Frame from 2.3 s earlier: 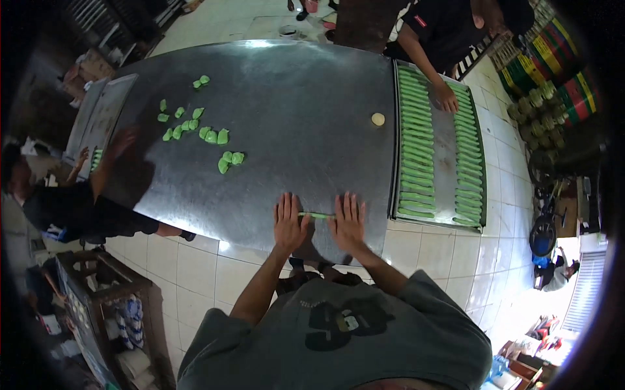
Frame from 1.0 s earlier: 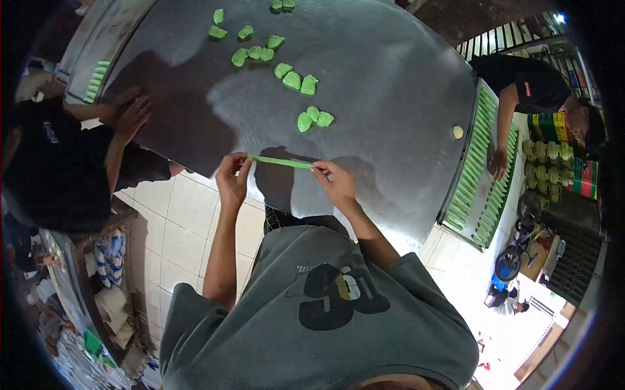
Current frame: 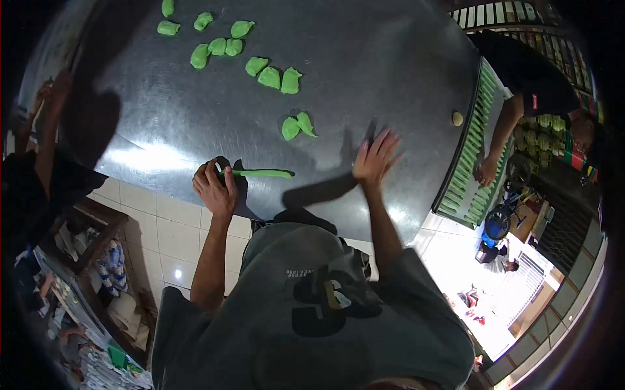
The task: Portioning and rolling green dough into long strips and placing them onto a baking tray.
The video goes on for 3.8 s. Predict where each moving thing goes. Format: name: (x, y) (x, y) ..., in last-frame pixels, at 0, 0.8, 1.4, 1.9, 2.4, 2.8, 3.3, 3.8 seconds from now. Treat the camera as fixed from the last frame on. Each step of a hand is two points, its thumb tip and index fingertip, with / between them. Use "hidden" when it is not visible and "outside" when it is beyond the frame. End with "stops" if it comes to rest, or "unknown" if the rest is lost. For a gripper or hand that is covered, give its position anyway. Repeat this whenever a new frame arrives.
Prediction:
green dough piece: hidden (368, 169) (362, 180) (350, 209) (257, 188) stops
green dough piece: (306, 124) (306, 124) (306, 124) (306, 124) (306, 124) (305, 125) (371, 179) hidden
left hand: (227, 168)/(213, 160) (250, 183)/(234, 170) (350, 162)/(344, 136) (319, 202)/(317, 195) (229, 185)/(219, 177) (238, 171)/(224, 159) (278, 145)/(280, 123) (322, 184)/(325, 171)
right hand: (363, 150)/(386, 137) (353, 144)/(381, 130) (365, 169)/(384, 151) (366, 211)/(370, 201) (285, 191)/(287, 184) (304, 134)/(311, 114) (360, 183)/(364, 171) (387, 144)/(412, 142)

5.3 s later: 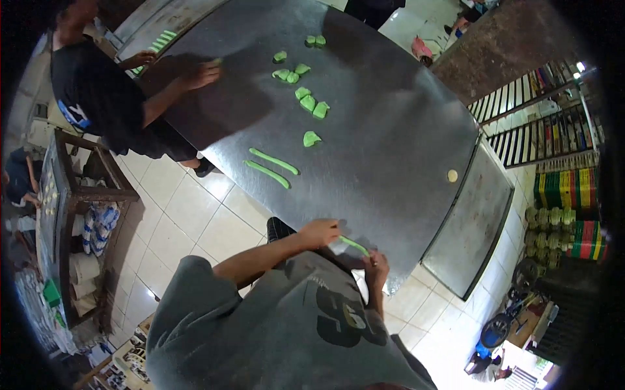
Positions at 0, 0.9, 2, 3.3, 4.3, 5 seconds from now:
green dough piece: (353, 244) (263, 128) stops
green dough piece: (311, 139) (315, 142) hidden (357, 233) (268, 146) (265, 141)
green dough piece: (320, 110) (320, 110) (320, 110) (320, 110) (325, 121) (388, 198)
left hand: (335, 240)/(339, 235) (242, 134)/(241, 120) (237, 128)/(230, 112) (336, 220)/(339, 213) (245, 140)/(241, 130) (242, 142)/(240, 137)
right hand: (364, 257)/(370, 250) (318, 148)/(325, 141) (371, 201)/(392, 198) (366, 247)/(370, 240) (329, 131)/(333, 127) (401, 181)/(422, 179)

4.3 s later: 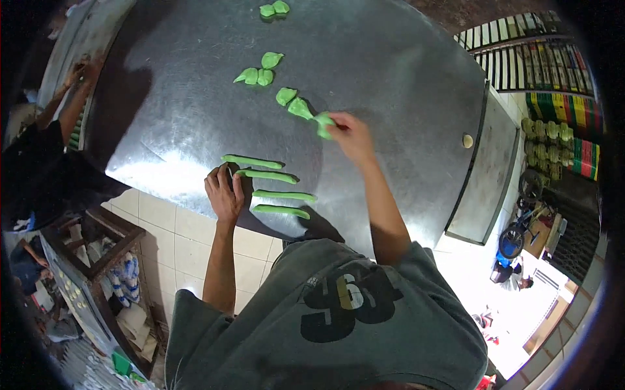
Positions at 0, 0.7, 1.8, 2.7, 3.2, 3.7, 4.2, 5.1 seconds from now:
green dough piece: (284, 195) (284, 195) (284, 195) (284, 195) (284, 195) (284, 195) (284, 195) (259, 191)
green dough piece: (253, 162) (253, 162) (253, 162) (253, 162) (251, 162) (220, 152) (216, 157) (216, 157)
green dough piece: (268, 175) (263, 174) (263, 174) (263, 174) (263, 174) (263, 174) (263, 174) (239, 177)
green dough piece: (325, 125) (408, 182) (388, 225) (204, 133) stops
left hand: (236, 174)/(225, 163) (235, 181)/(230, 175) (363, 223)/(361, 213) (182, 132)/(177, 121) (224, 160)/(218, 150) (196, 155)/(193, 145) (241, 176)/(237, 169) (230, 194)/(227, 187)
right hand: (331, 130)/(332, 120) (416, 157)/(438, 151) (396, 236)/(405, 221) (242, 136)/(241, 121) (298, 127)/(314, 107) (249, 150)/(248, 142) (279, 179)/(280, 169) (293, 196)/(293, 188)

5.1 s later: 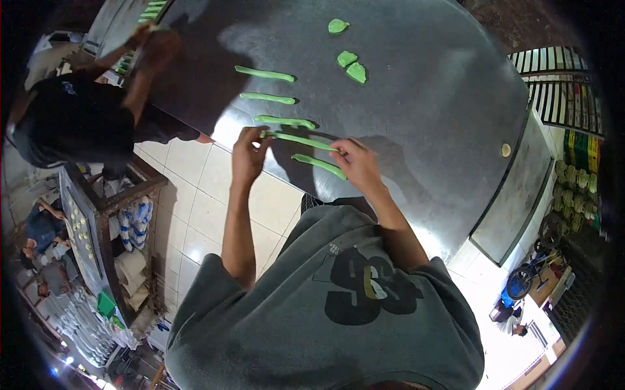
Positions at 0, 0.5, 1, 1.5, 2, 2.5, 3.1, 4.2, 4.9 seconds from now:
green dough piece: (302, 140) (289, 138) stops
green dough piece: (319, 164) (318, 164) (287, 155) stops
green dough piece: (356, 72) (356, 72) (356, 72) (357, 91) (393, 144) (419, 191) (417, 205) (408, 188) (274, 66)
left hand: (272, 139)/(270, 132) (296, 164)/(293, 152) (256, 153)/(253, 144) (347, 135)/(344, 123) (375, 194)/(379, 171) (370, 196)/(374, 171) (407, 215)/(412, 193) (391, 179)/(392, 174) (247, 56)/(246, 49)
right hand: (334, 154)/(336, 147) (339, 179)/(341, 165) (314, 167)/(317, 157) (354, 99)/(358, 84) (425, 197)/(445, 191) (407, 193)/(430, 186) (398, 215)/(419, 200) (425, 203)/(428, 199) (310, 77)/(310, 65)

